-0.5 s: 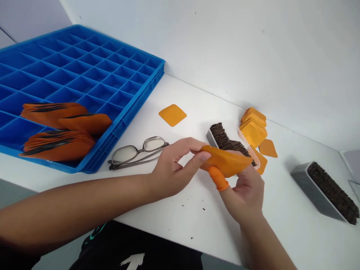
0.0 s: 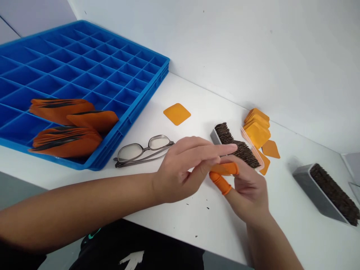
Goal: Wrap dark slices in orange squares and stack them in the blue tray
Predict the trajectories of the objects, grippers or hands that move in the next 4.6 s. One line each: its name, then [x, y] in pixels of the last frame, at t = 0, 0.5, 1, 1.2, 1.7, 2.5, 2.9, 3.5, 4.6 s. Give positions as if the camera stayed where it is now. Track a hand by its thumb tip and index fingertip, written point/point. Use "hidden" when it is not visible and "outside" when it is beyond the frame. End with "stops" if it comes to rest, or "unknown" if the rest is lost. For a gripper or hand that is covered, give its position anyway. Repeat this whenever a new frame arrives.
orange square pouch: [220, 168] [239, 159] [220, 166] [221, 179] [217, 177] [220, 182] [213, 172] [216, 175] [211, 169]
left hand: [214, 159]/[239, 152] [226, 154]/[217, 162] [235, 198]/[231, 147] [227, 197]/[232, 156] [209, 185]/[215, 170] [214, 193]/[225, 178] [217, 181]/[215, 162] [212, 184]/[226, 166] [221, 187]/[219, 164]
right hand: [214, 175]/[212, 170] [222, 172]/[223, 167] [222, 170]/[224, 167] [217, 174]/[227, 182] [214, 175]/[226, 187] [209, 180]/[233, 196] [208, 185]/[232, 162] [222, 174]/[236, 195] [213, 182]/[230, 172]

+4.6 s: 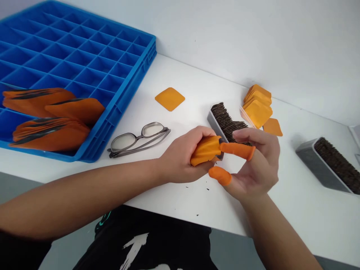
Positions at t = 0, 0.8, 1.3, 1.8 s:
orange square pouch: [206, 151] [208, 161] [207, 163] [198, 151]
left hand: [217, 167]/[215, 144] [219, 191]/[212, 152] [220, 191]/[223, 140] [209, 163]/[206, 145]
right hand: [208, 162]/[224, 150] [196, 179]/[225, 176] [200, 196]/[205, 172] [201, 175]/[211, 158]

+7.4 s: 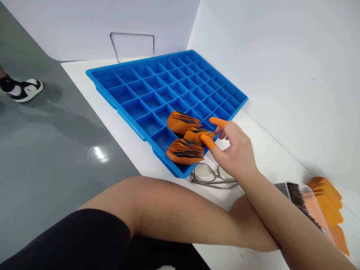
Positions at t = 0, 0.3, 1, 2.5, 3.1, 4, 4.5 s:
orange square pouch: hidden hidden [243, 150] [346, 252] [339, 244] [343, 267] outside
right hand: [205, 138]/[207, 125] [206, 138]/[205, 137] [237, 126]/[256, 119] [322, 237]/[331, 251] [311, 246]/[328, 252] [315, 258]/outside outside

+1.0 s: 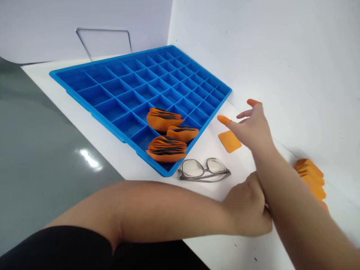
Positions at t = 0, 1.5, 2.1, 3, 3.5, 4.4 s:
orange square pouch: [229, 141] [324, 225] [318, 219] [323, 239] [313, 255] [293, 238]
left hand: [271, 218]/[274, 182] [303, 231]/[286, 187] [304, 212]/[295, 200] outside/[334, 230] [289, 259]/[315, 252] [279, 240]/[294, 228]
right hand: [221, 117]/[240, 109] [303, 215]/[313, 226] [296, 224]/[310, 228] [299, 235]/[331, 264] outside outside/[309, 263]

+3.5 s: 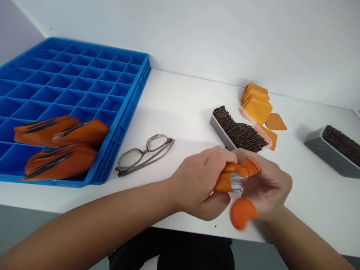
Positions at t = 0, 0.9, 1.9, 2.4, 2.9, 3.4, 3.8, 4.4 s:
orange square pouch: [229, 178] [220, 171] [215, 168] [217, 161] [222, 168] [214, 164] [207, 158] [203, 158]
left hand: [225, 190]/[237, 172] [216, 179]/[217, 162] [217, 188]/[229, 156] [209, 181]/[241, 146] [222, 179]/[239, 150] [216, 172]/[222, 154] [209, 165]/[211, 152] [204, 163]/[203, 156]
right hand: [229, 199]/[246, 188] [250, 219]/[237, 184] [230, 171]/[233, 186] [230, 173]/[227, 178] [233, 169]/[237, 190] [230, 166]/[223, 178] [228, 163]/[215, 167] [240, 168]/[236, 185]

